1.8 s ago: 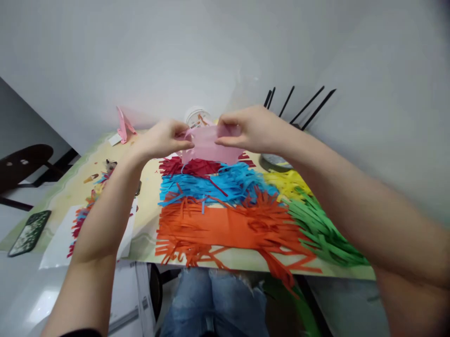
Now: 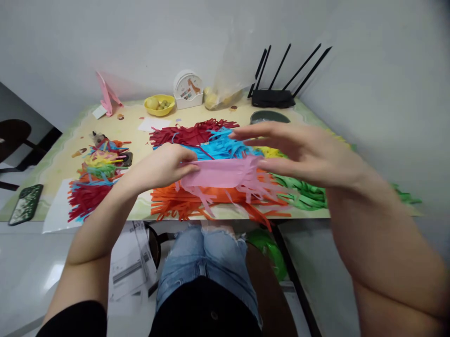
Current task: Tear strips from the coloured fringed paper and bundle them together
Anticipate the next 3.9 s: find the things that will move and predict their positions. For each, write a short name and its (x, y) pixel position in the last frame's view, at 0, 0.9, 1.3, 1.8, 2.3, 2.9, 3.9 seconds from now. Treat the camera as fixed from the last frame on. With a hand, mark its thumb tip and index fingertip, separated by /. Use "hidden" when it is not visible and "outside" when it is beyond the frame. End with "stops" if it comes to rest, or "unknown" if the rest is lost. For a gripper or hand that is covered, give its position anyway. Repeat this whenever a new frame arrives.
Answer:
left hand: (197, 169)/(189, 176) (190, 168)/(196, 169) (193, 178)/(194, 182) (198, 175)/(191, 179) (188, 177)/(196, 176) (206, 183)/(198, 187) (189, 177)/(190, 183)
right hand: (245, 170)/(226, 141) (237, 168)/(231, 171) (236, 173)/(232, 179) (233, 173)/(233, 174) (240, 174)/(230, 173) (241, 185)/(224, 184) (234, 180)/(227, 184)

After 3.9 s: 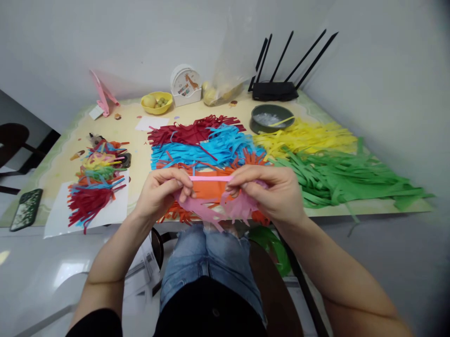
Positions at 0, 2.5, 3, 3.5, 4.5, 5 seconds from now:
pink fringed paper sheet: (210, 179) (197, 108) (191, 101) (165, 101) (137, 176) (123, 242)
left hand: (187, 182)/(189, 188) (188, 108)/(184, 106) (199, 113)/(196, 117) (191, 119)/(191, 120) (192, 151)/(186, 156) (162, 200)/(159, 196)
right hand: (235, 183)/(228, 188) (257, 89)/(259, 87) (198, 109)/(200, 114) (190, 113)/(195, 116) (191, 147)/(192, 154) (168, 184)/(168, 189)

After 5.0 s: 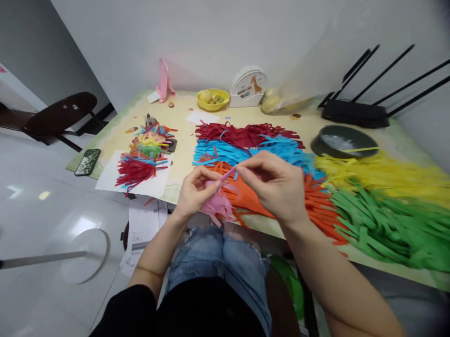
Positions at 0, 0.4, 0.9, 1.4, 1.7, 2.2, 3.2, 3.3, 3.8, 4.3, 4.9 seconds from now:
pink fringed paper sheet: (217, 201) (104, 176) (149, 169) stops
yellow fringed paper sheet: hidden hidden hidden hidden hidden (439, 160) (426, 122) (421, 111) (377, 51) (277, 171) (277, 174)
left hand: (222, 183)/(214, 180) (138, 172)/(141, 168) (181, 159)/(193, 148) (446, 173)/(435, 177) (408, 181)/(401, 172) (410, 174)/(398, 166) (426, 91)/(427, 92) (416, 79)/(420, 78) (315, 86)/(318, 80) (268, 166)/(251, 166) (247, 161)/(252, 160)
right hand: (237, 169)/(235, 174) (244, 190)/(237, 186) (443, 197)/(421, 196) (396, 184)/(399, 181) (407, 186)/(413, 180) outside (384, 185)/(390, 183) (382, 185)/(388, 183) outside/(436, 165) (293, 163)/(292, 170) (310, 176)/(302, 171)

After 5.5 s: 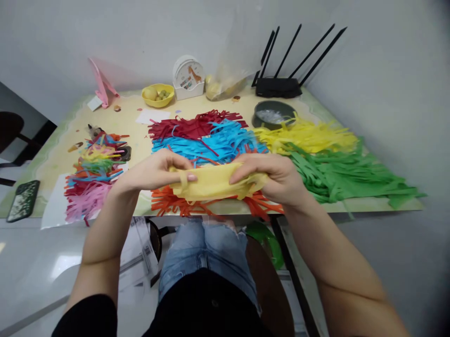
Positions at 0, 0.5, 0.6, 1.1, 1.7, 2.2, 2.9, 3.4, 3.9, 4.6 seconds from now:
yellow fringed paper sheet: (213, 182) (213, 176) (212, 175) (216, 169) (212, 174) (216, 179) (214, 180) (214, 179) (213, 180) (213, 189)
left hand: (196, 179)/(192, 181) (201, 176)/(188, 180) (188, 176)/(181, 172) (209, 173)/(196, 176) (188, 176)/(191, 180) (202, 181)/(197, 175) (193, 184)/(200, 186) (195, 184)/(195, 183) (194, 184)/(199, 184) (209, 195)/(208, 201)
right hand: (246, 178)/(232, 186) (222, 173)/(230, 177) (224, 170)/(235, 176) (228, 170)/(238, 173) (245, 173)/(231, 181) (233, 177)/(233, 178) (235, 183)/(228, 185) (232, 181)/(229, 180) (231, 185)/(229, 185) (238, 192)/(222, 201)

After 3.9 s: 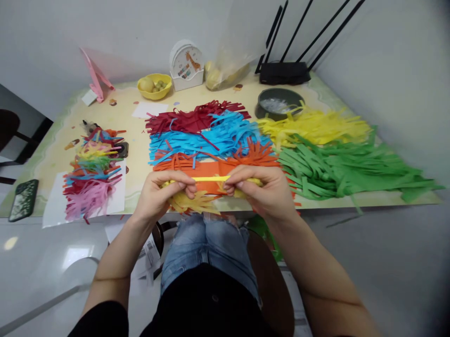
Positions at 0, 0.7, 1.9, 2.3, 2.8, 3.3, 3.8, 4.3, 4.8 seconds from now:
yellow fringed paper sheet: (210, 179) (211, 188) (206, 181) (214, 179) (200, 157) (188, 139) (191, 132) (188, 133) (188, 138)
left hand: (190, 183)/(195, 183) (206, 195)/(206, 200) (193, 173)/(193, 182) (189, 165)/(200, 162) (199, 126)/(204, 132) (186, 105)/(189, 114) (194, 107)/(189, 113) (192, 109)/(189, 114) (194, 112)/(190, 117)
right hand: (230, 183)/(228, 184) (238, 191)/(220, 201) (206, 177)/(203, 184) (195, 169)/(200, 172) (194, 130)/(199, 129) unknown

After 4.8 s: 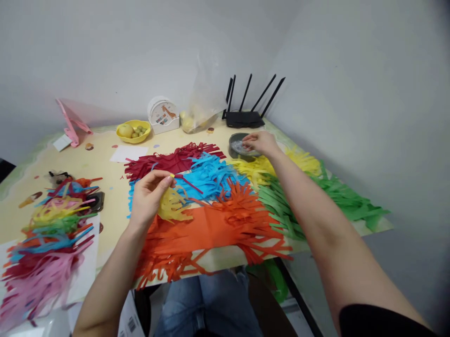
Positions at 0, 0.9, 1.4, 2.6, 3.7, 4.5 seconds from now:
yellow fringed paper sheet: (172, 202) (154, 300) (159, 303) (117, 305) hidden hidden
left hand: (176, 178)/(173, 178) (169, 228)/(171, 230) (168, 247)/(164, 246) (90, 302)/(90, 292) (231, 227)/(221, 224) (347, 208)/(335, 205)
right hand: (242, 144)/(240, 144) (165, 237)/(170, 224) (166, 257)/(167, 244) (171, 265)/(164, 260) (350, 216)/(334, 206) (350, 206)/(341, 204)

